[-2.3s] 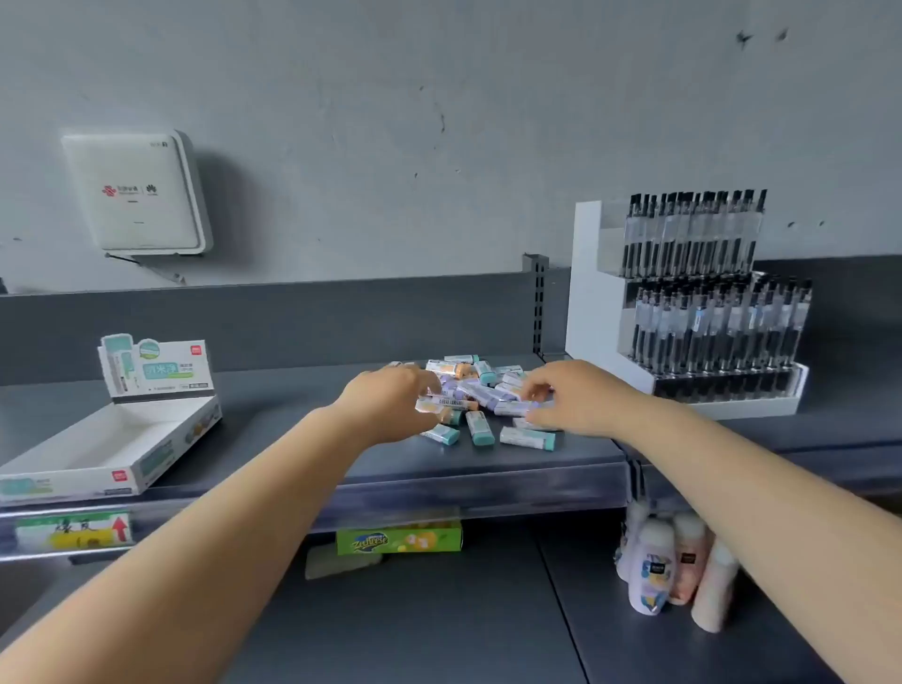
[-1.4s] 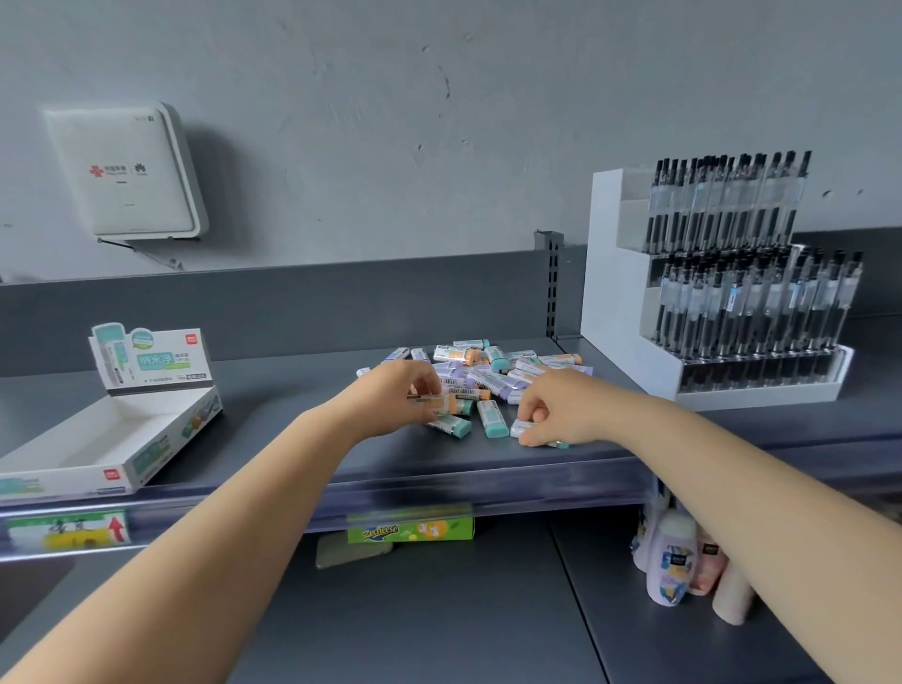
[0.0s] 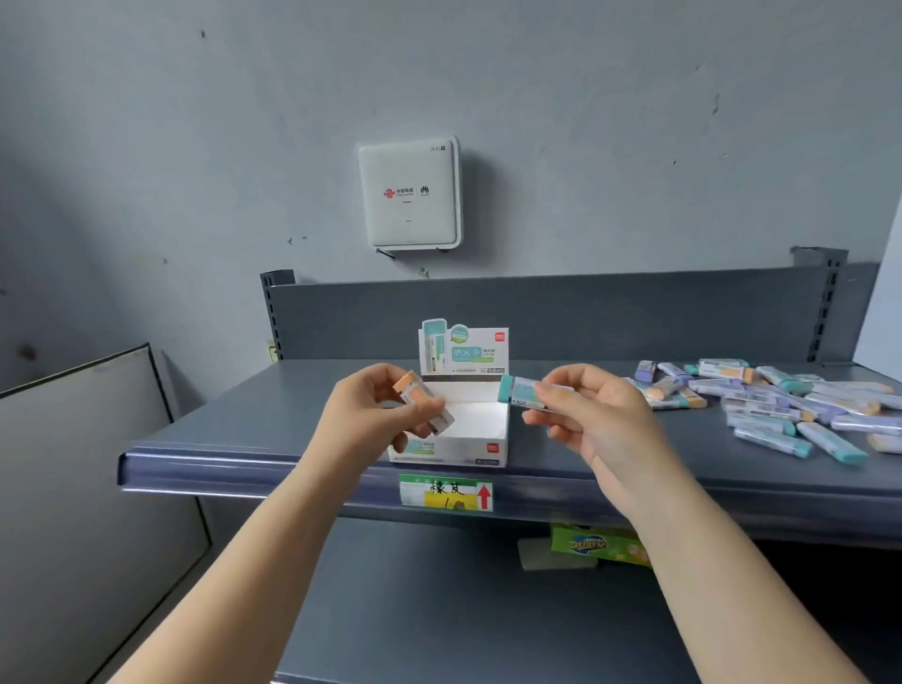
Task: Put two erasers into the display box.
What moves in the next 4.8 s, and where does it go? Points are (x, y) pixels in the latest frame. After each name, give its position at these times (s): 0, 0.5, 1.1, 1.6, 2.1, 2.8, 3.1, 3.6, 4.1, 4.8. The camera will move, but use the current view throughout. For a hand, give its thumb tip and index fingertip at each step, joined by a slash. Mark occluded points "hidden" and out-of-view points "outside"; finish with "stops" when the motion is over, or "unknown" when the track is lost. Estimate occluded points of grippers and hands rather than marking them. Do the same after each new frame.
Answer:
orange eraser in white sleeve: (423, 402) (395, 362) (446, 391) (446, 407) (442, 400) stops
teal eraser in white sleeve: (533, 395) (461, 372) (463, 397) (459, 411) (441, 408) stops
purple eraser in white sleeve: hidden hidden hidden hidden hidden hidden hidden hidden (727, 382) (757, 401)
left hand: (442, 403)/(424, 398) (393, 364)/(402, 364) (444, 394)/(436, 385) (441, 397)/(447, 394) (421, 382)/(426, 375) (421, 392)/(424, 389) (420, 392)/(424, 389) (460, 339)/(467, 326) (681, 386)/(680, 366) (753, 398)/(759, 394)
right hand: (532, 384)/(540, 387) (465, 369)/(467, 366) (463, 397)/(470, 391) (458, 415)/(464, 407) (439, 412)/(444, 406) (437, 412)/(444, 401) (432, 415)/(446, 400) (506, 347)/(513, 341) (755, 385)/(751, 377) (834, 444)/(834, 439)

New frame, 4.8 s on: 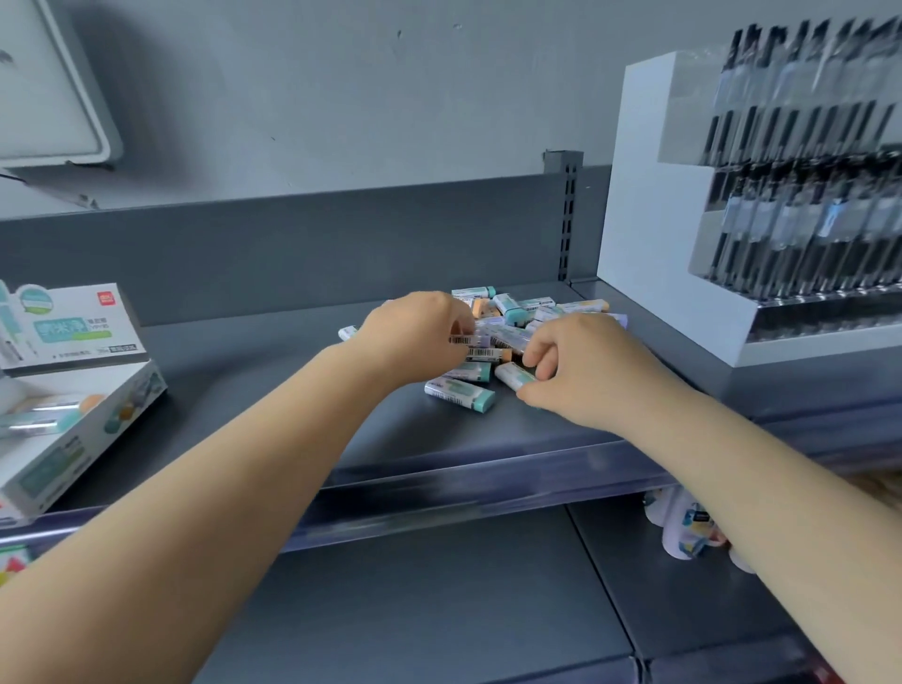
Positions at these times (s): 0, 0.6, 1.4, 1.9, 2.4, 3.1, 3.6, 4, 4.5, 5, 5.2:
purple eraser in white sleeve: (469, 340) (460, 325) outside outside outside (3, 432) (29, 433) (19, 443) (18, 434) stops
teal eraser in white sleeve: (516, 378) (536, 365) (163, 355) outside outside outside outside outside outside outside outside
left hand: (461, 338)/(474, 330) (468, 324)/(466, 324) outside outside outside outside (6, 413)/(36, 409) outside/(42, 418) outside outside outside
right hand: (524, 385)/(531, 376) (533, 366)/(523, 356) (161, 378)/(146, 357) outside outside outside/(10, 378) (3, 414)/(18, 383) (11, 414)/(22, 386) outside outside outside

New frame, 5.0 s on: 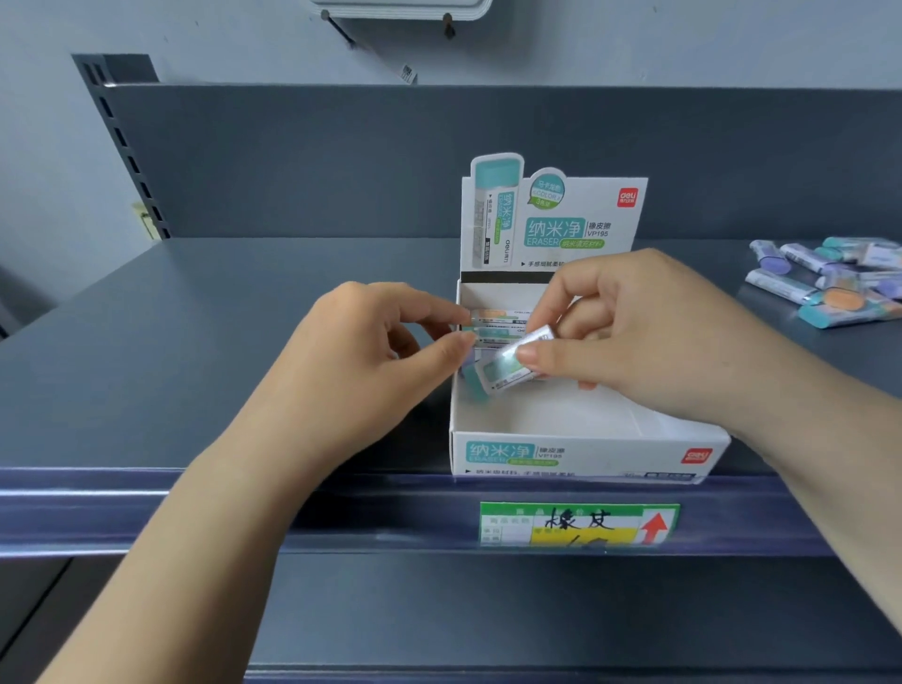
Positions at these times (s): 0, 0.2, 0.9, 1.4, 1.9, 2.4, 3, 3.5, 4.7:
teal eraser in white sleeve: (512, 362) (514, 365) (527, 381) (509, 384) stops
left hand: (474, 333)/(490, 320) (471, 335)/(489, 320) (477, 338)/(491, 330) (483, 338)/(487, 327) (478, 337)/(480, 327) (821, 289)/(775, 276) outside outside outside
right hand: (505, 356)/(529, 345) (507, 360)/(524, 351) (534, 388)/(530, 367) (514, 395)/(517, 375) (513, 385)/(511, 362) (836, 295)/(840, 285) outside outside outside

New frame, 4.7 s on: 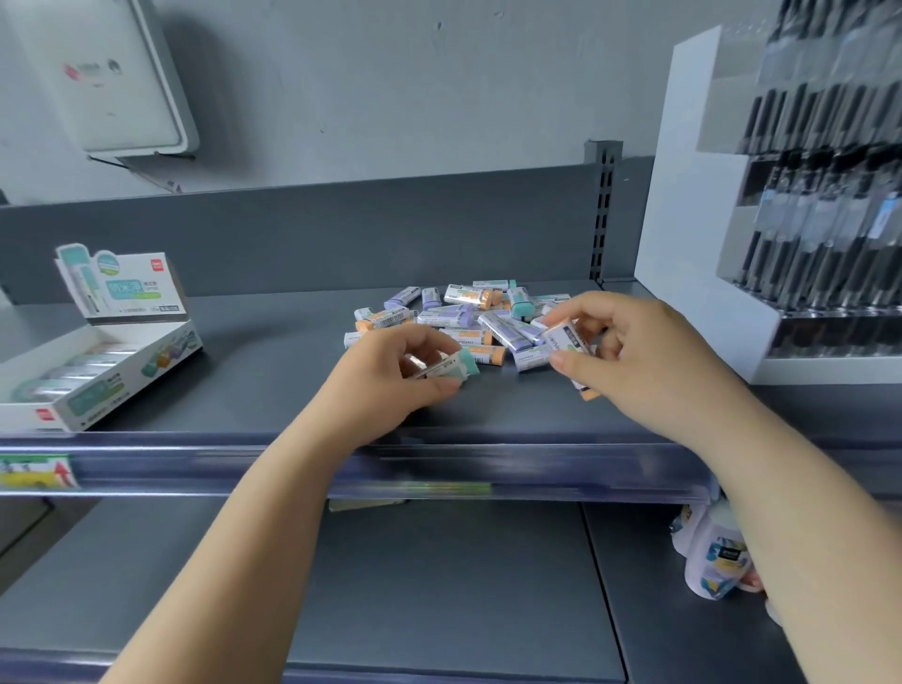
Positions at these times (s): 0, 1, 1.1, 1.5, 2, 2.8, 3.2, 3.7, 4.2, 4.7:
teal eraser in white sleeve: (445, 371) (34, 339) outside outside outside outside outside outside (73, 347) (126, 351)
orange eraser in white sleeve: (575, 358) (148, 335) (114, 336) outside (41, 320) (127, 346) (144, 348) (136, 347) stops
left hand: (461, 380)/(466, 356) (87, 326)/(42, 295) (40, 330)/outside outside outside outside outside outside (110, 341)/(90, 331) (133, 341)/(146, 344)
right hand: (543, 351)/(537, 327) (196, 345)/(195, 329) (164, 348)/(160, 337) (54, 337)/(49, 331) (81, 318)/(84, 312) (132, 342)/(150, 337) (151, 336)/(155, 334) (135, 328)/(137, 326) (114, 354)/(120, 347) (119, 352)/(128, 354)

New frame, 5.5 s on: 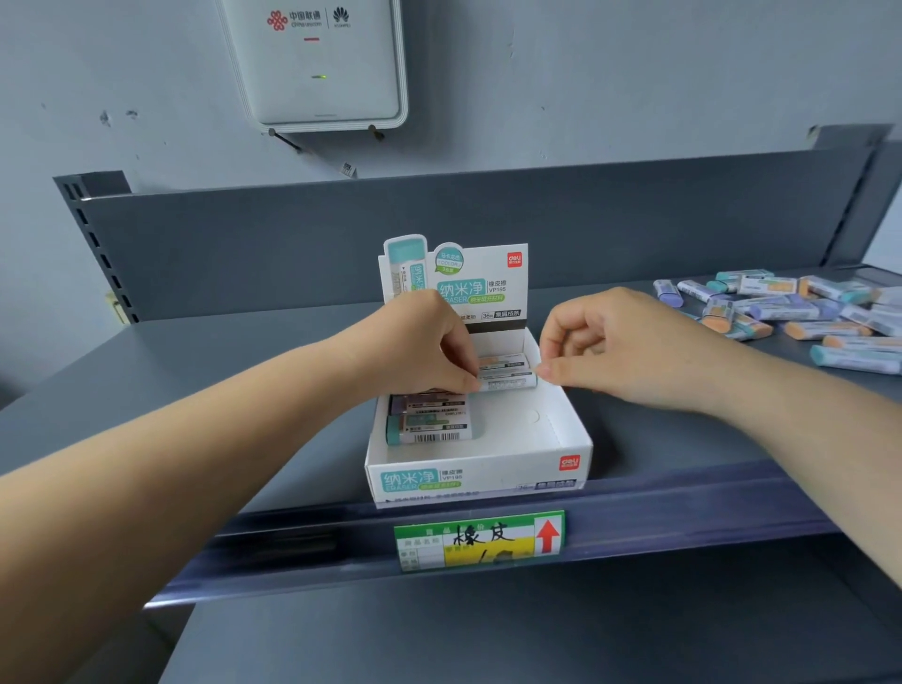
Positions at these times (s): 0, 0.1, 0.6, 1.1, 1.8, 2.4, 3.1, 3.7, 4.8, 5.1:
teal eraser in white sleeve: (855, 360) (855, 360) (855, 360) (855, 360) (865, 361) (882, 370) (629, 303) (427, 323) (425, 332) (438, 320)
purple eraser in white sleeve: hidden hidden hidden hidden outside outside (784, 301) (520, 351) (504, 396) (504, 395)
left hand: (481, 378)/(487, 374) (480, 377)/(488, 374) (627, 307)/(616, 294) (885, 356)/(850, 321) (886, 366)/(869, 347) (894, 379)/(875, 354) (627, 319)/(631, 296) (426, 339)/(438, 304) (434, 351)/(447, 319) (446, 341)/(458, 309)
right hand: (529, 369)/(546, 375) (533, 369)/(544, 375) (689, 323)/(694, 329) outside outside outside (746, 291)/(743, 278) (513, 350)/(516, 343) (499, 370)/(482, 381) (484, 373)/(478, 360)

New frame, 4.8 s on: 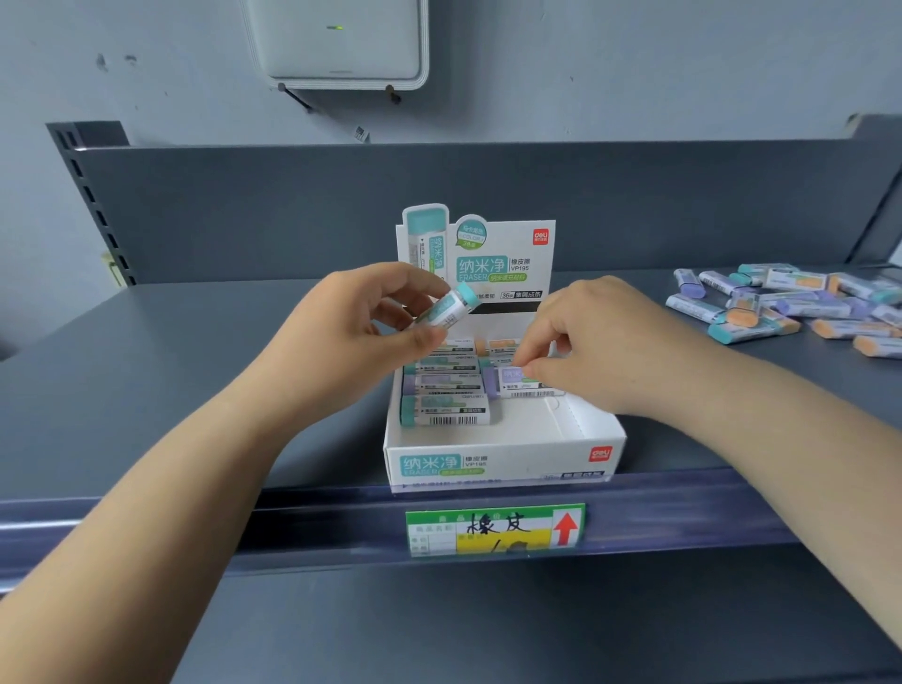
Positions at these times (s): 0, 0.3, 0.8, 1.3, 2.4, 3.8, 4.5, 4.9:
teal eraser in white sleeve: (445, 309) (461, 297) (518, 324) (517, 295) (532, 401) (670, 396) hidden hidden
left hand: (452, 330)/(468, 297) (466, 320)/(482, 286) (529, 333)/(538, 279) (509, 298)/(493, 287) (476, 379)/(507, 365) (901, 328)/(889, 301) outside/(898, 323) outside
right hand: (517, 354)/(497, 364) (502, 356)/(496, 342) (527, 296)/(525, 297) (515, 337)/(526, 320) (532, 389)/(526, 389) outside outside outside

